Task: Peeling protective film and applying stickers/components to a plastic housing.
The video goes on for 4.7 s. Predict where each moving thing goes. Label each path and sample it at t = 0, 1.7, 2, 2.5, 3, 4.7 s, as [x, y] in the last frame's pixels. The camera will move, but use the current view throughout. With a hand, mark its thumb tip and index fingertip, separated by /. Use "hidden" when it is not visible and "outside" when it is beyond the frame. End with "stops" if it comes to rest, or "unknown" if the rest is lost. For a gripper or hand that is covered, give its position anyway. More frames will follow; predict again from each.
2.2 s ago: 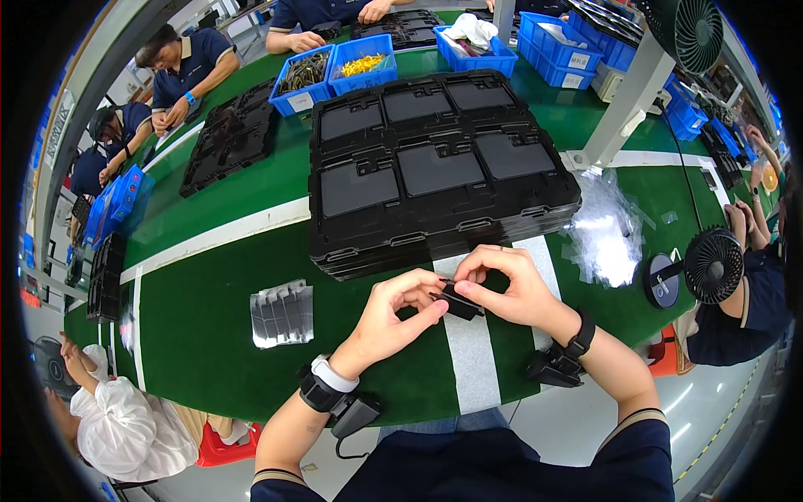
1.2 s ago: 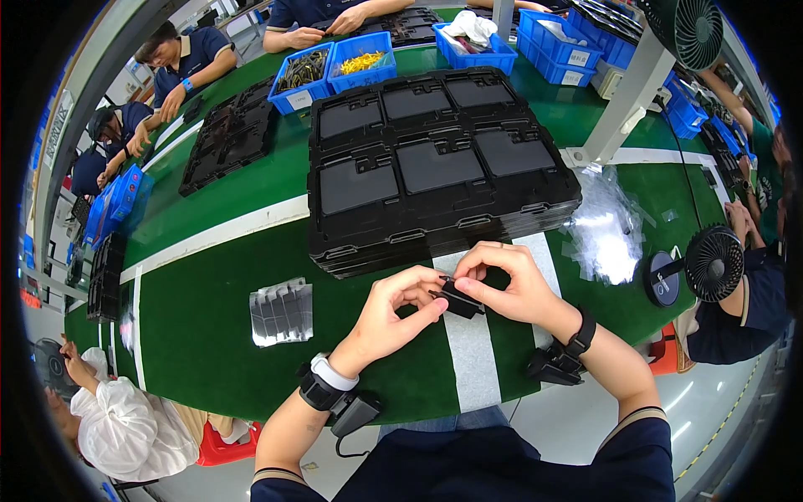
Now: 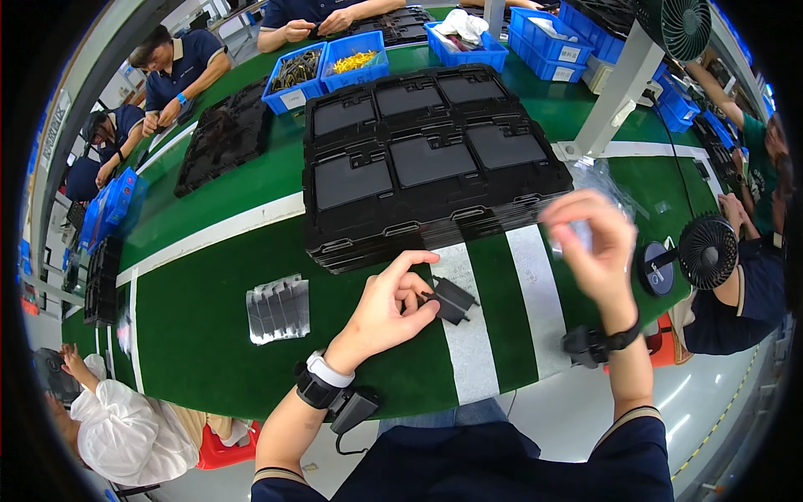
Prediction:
black sticker on clear film: [452, 301] [451, 318] [456, 331] [460, 342] [459, 347] [462, 348]
flat black L-shaped component: [469, 88] hidden [520, 316] [515, 335] [501, 329] hidden
left hand: [433, 304]/[436, 265] [442, 304]/[444, 292] [445, 318]/[447, 305] [446, 334]/[447, 321] [443, 340]/[443, 328] [447, 342]/[448, 325]
right hand: [550, 230]/[552, 222] [456, 191]/[460, 178] [552, 349]/[540, 342] [523, 379]/[507, 331] [508, 341]/[478, 316] unknown

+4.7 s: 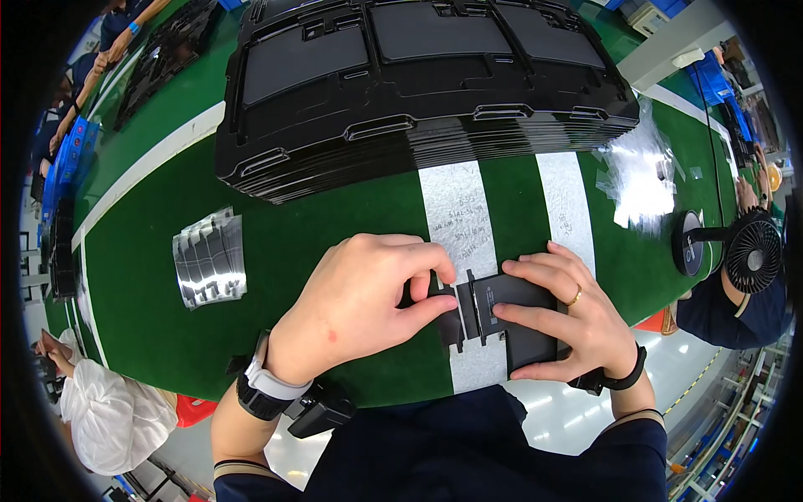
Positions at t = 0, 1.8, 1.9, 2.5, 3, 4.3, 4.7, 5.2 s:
black sticker on clear film: [459, 314] [456, 172] [458, 175] [451, 170] [456, 164] [466, 151] [467, 151] [466, 165]
flat black L-shaped component: hidden [439, 242] [440, 244] [436, 245] [437, 258] [440, 239] [439, 238] [446, 222]
left hand: [439, 303]/[443, 281] [419, 228]/[409, 194] [421, 230]/[411, 196] [425, 229]/[414, 194] [402, 208]/[418, 201] [405, 196]/[416, 186] [406, 201]/[417, 187] [416, 224]/[421, 194]

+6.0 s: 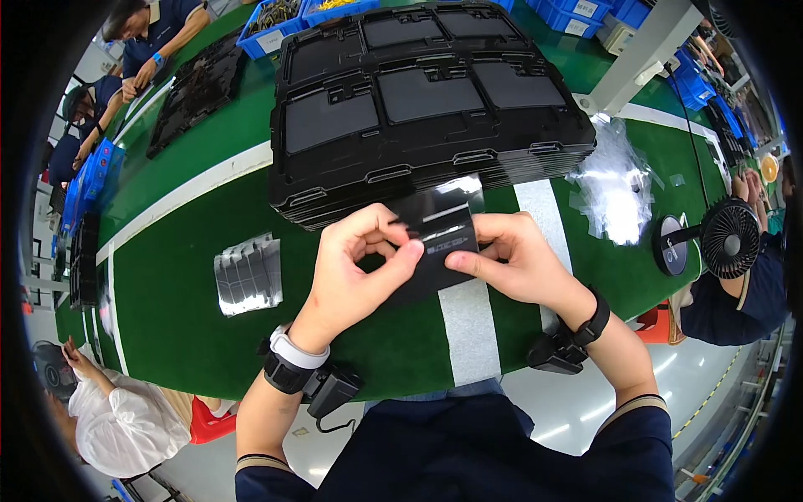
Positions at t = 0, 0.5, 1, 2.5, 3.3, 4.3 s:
black sticker on clear film: [439, 211] [463, 187] [432, 319] stops
flat black L-shaped component: [433, 267] [421, 238] [425, 244] [425, 282] [445, 235] [432, 207]
left hand: [422, 246]/[410, 240] [414, 232]/[413, 224] [407, 228]/[403, 227] [419, 255]/[410, 261] [426, 238]/[436, 233] [423, 239]/[428, 214]
right hand: [450, 259]/[446, 246] [505, 203]/[502, 215] [464, 241]/[457, 200] [455, 267]/[483, 274] [463, 236]/[461, 203] [470, 217]/[473, 171]

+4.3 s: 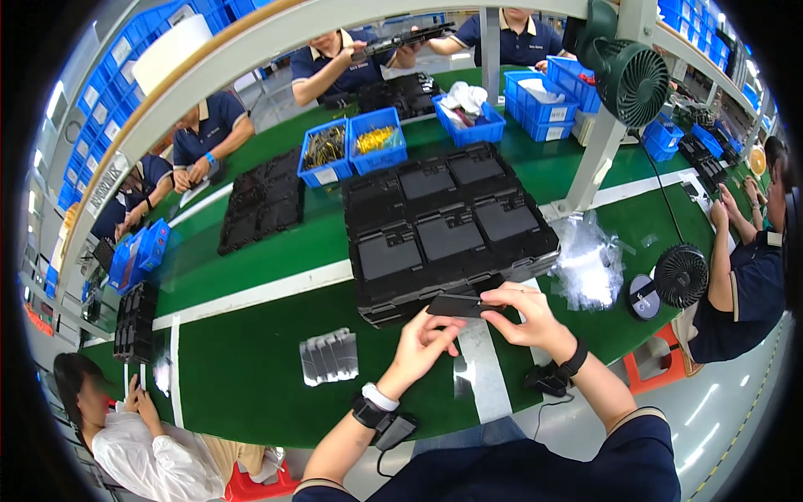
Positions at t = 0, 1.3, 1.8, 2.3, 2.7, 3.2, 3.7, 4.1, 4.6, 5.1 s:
flat black L-shaped component: [457, 306] [476, 166] stops
black six-slot plastic tray: hidden [243, 255] [243, 255] [258, 288] [236, 307] [230, 326] [219, 323] [204, 305] [285, 248] [379, 248]
black six-slot plastic tray: hidden [244, 268] [244, 268] [259, 299] [238, 319] [234, 338] stops
left hand: [452, 328]/[454, 311] [455, 334]/[460, 329] [263, 346]/[260, 339] [255, 348]/[230, 342] [249, 350]/[228, 368] [215, 374]/[214, 391] [191, 371]/[201, 372] [176, 350]/[178, 339] [235, 318]/[231, 299] [390, 330]/[391, 321]
right hand: [481, 310]/[480, 283] [467, 313]/[459, 291] [483, 376]/[478, 353] [486, 373]/[481, 351] [481, 372]/[478, 350] [481, 375]/[477, 354] [478, 376]/[473, 354] [478, 376]/[474, 354] [480, 375]/[477, 353] [475, 362]/[471, 339]

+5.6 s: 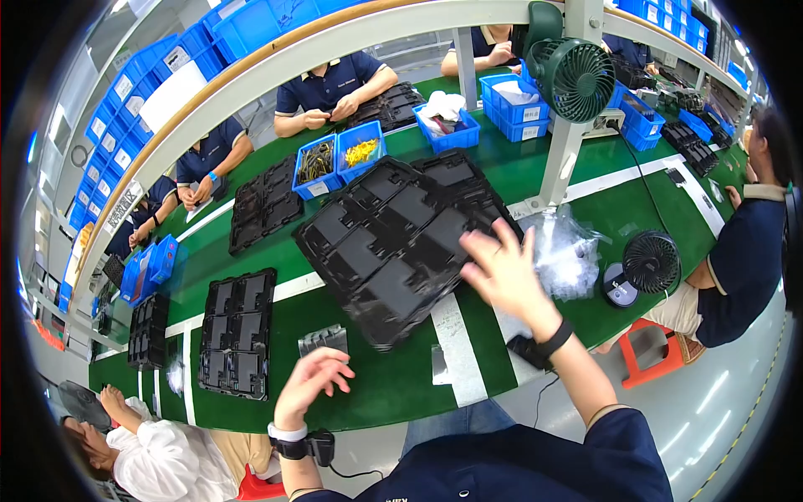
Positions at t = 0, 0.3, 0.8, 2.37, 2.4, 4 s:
black six-slot plastic tray: [395, 246] [410, 231] [417, 220] [422, 216] stops
left hand: [338, 364]/[348, 355] [319, 313]/[314, 295] [360, 301]/[349, 282] [402, 242]/[401, 237] stops
right hand: [467, 272]/[471, 236] [465, 294]/[470, 256] [504, 259]/[502, 236] [365, 447]/[345, 430] [365, 446]/[345, 428] [394, 458]/[405, 449]

